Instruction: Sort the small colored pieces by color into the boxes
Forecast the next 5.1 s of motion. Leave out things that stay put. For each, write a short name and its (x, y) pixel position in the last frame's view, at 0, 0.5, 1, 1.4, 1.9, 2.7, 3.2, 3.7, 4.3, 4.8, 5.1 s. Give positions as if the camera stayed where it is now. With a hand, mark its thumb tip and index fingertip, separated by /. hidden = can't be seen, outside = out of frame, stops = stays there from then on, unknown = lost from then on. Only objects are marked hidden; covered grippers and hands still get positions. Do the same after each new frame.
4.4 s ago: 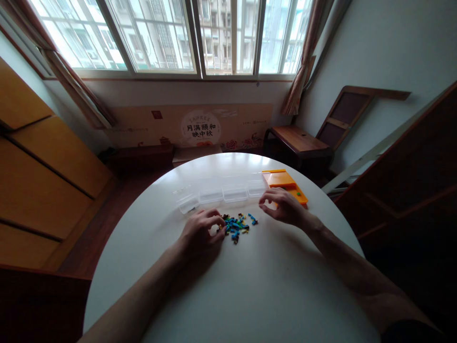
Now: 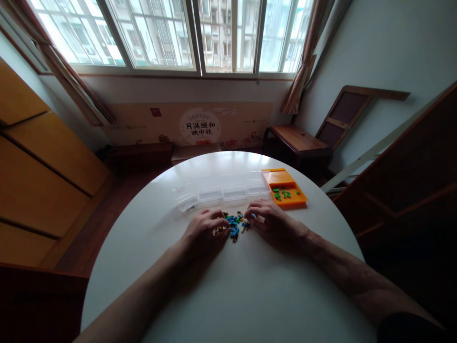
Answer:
small green piece: hidden hidden (238, 225) (247, 214) (275, 193) hidden hidden hidden hidden hidden hidden
small green piece: hidden hidden hidden hidden hidden hidden hidden (240, 219) (246, 212) (280, 189) (279, 188)
left hand: (228, 228)/(228, 229) (232, 224)/(232, 224) (235, 226)/(236, 226) (229, 224)/(231, 223) (220, 223)/(222, 224) (229, 227)/(227, 225) (229, 223)/(228, 222) (228, 221)/(228, 218) (227, 222)/(228, 221) stops
right hand: (248, 220)/(247, 222) (241, 230)/(242, 225) (242, 227)/(242, 227) (249, 216)/(250, 219) (276, 193)/(279, 194) (242, 223)/(238, 221) (241, 223)/(241, 221) (241, 222)/(241, 221) (247, 214)/(250, 215) (279, 188)/(280, 188) (281, 187)/(279, 186)

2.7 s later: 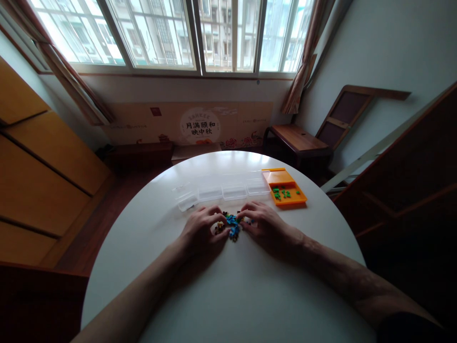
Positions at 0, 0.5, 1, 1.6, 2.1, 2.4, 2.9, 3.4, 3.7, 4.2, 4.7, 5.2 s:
small green piece: hidden hidden (240, 219) (245, 212) (279, 189) (279, 189) hidden hidden hidden hidden hidden hidden
small green piece: hidden hidden hidden hidden hidden hidden hidden hidden hidden hidden (242, 213) (252, 207)
right hand: (241, 224)/(237, 221) (240, 224)/(240, 221) (240, 223)/(240, 221) (246, 214)/(249, 216) (279, 188)/(279, 189) (281, 188)/(279, 187) (249, 214)/(248, 215) (239, 225)/(234, 222) (239, 225)/(235, 223) (240, 223)/(239, 222) (245, 216)/(244, 217) (254, 207)/(253, 207)

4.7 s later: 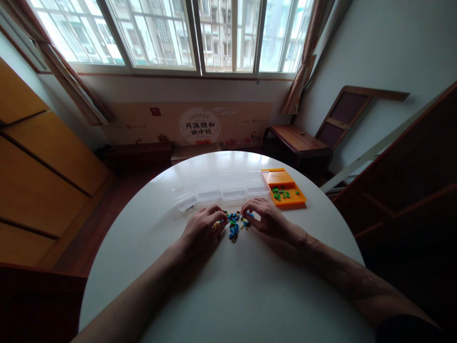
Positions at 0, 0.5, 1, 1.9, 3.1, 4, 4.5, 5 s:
small green piece: (242, 213) (251, 207) (276, 188) hidden hidden hidden hidden hidden
small blue piece: hidden hidden hidden hidden (253, 199) (259, 197) stops
left hand: (226, 220)/(226, 222) (224, 222)/(224, 224) (222, 222)/(223, 224) (222, 219)/(223, 221) (222, 219)/(222, 222) (221, 218)/(222, 221) (231, 220)/(230, 223) (237, 224)/(235, 228)
right hand: (244, 216)/(243, 217) (254, 207)/(252, 207) (278, 189)/(276, 189) (283, 188)/(280, 188) (255, 198)/(255, 201) (258, 203)/(254, 204) (241, 226)/(241, 220) (240, 226)/(240, 226)

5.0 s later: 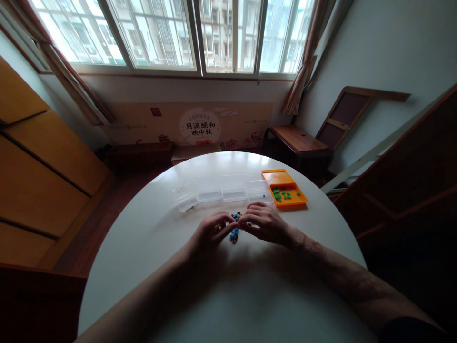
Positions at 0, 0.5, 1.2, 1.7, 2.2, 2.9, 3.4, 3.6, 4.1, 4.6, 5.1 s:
small green piece: (238, 224) (278, 191) hidden hidden hidden hidden hidden hidden hidden hidden hidden
small green piece: hidden hidden hidden hidden (239, 225) (238, 224) (272, 194) (276, 192) hidden hidden hidden
left hand: (237, 225)/(235, 229) (224, 223)/(223, 227) (229, 225)/(233, 225) (229, 222)/(228, 224) (239, 228)/(237, 231) (234, 224)/(238, 230) (228, 227)/(231, 227) (228, 229)/(235, 225) (229, 227)/(234, 227) (229, 225)/(230, 227) (226, 227)/(226, 228)
right hand: (240, 227)/(241, 227) (278, 189)/(282, 191) (244, 229)/(238, 225) (244, 226)/(240, 224) (240, 236)/(241, 228) (242, 228)/(239, 226) (276, 196)/(275, 197) (277, 195)/(277, 195) (271, 195)/(275, 198) (270, 195)/(273, 199) (269, 198)/(270, 200)

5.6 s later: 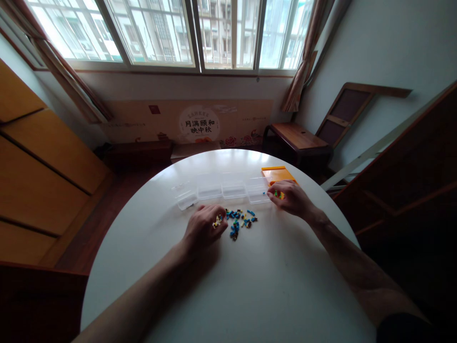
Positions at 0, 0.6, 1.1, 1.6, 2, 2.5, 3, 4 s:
small green piece: hidden (228, 215) (235, 218) (240, 219) (248, 211) (283, 188) hidden hidden
left hand: (224, 218)/(224, 219) (225, 215)/(226, 215) (236, 219)/(232, 220) (238, 223)/(237, 220) (230, 220)/(230, 221) (211, 219)/(213, 217) (191, 226)/(194, 223) (202, 206)/(201, 197)
right hand: (269, 194)/(270, 197) (257, 206)/(257, 209) (242, 225)/(239, 220) (243, 220)/(242, 221) (251, 211)/(251, 214) (284, 188)/(285, 189) (278, 189)/(279, 192) (254, 210)/(245, 193)

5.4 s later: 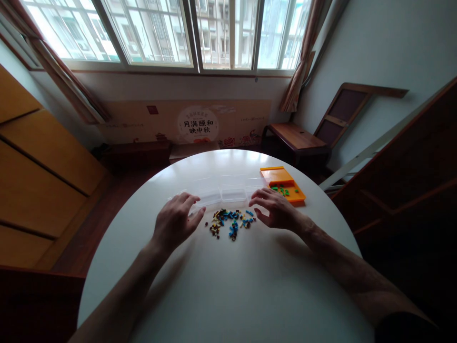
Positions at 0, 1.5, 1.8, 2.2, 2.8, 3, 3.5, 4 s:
clear plastic box: (181, 191) (173, 199) (175, 206) stops
small blue piece: (249, 212) (249, 212) (249, 212) (248, 212) (251, 196) stops
left hand: (202, 208)/(200, 204) (201, 209)/(198, 206) (211, 217)/(211, 215) (217, 226)/(218, 226) (218, 225)/(218, 225) (219, 225)/(220, 226) (228, 235)/(230, 234) (227, 232)/(229, 234)
right hand: (256, 211)/(249, 209) (267, 196)/(261, 190) (259, 206)/(256, 207) (250, 213)/(251, 213) (258, 194)/(255, 192) (253, 206)/(251, 208) (253, 221)/(250, 222) (251, 217)/(249, 218)

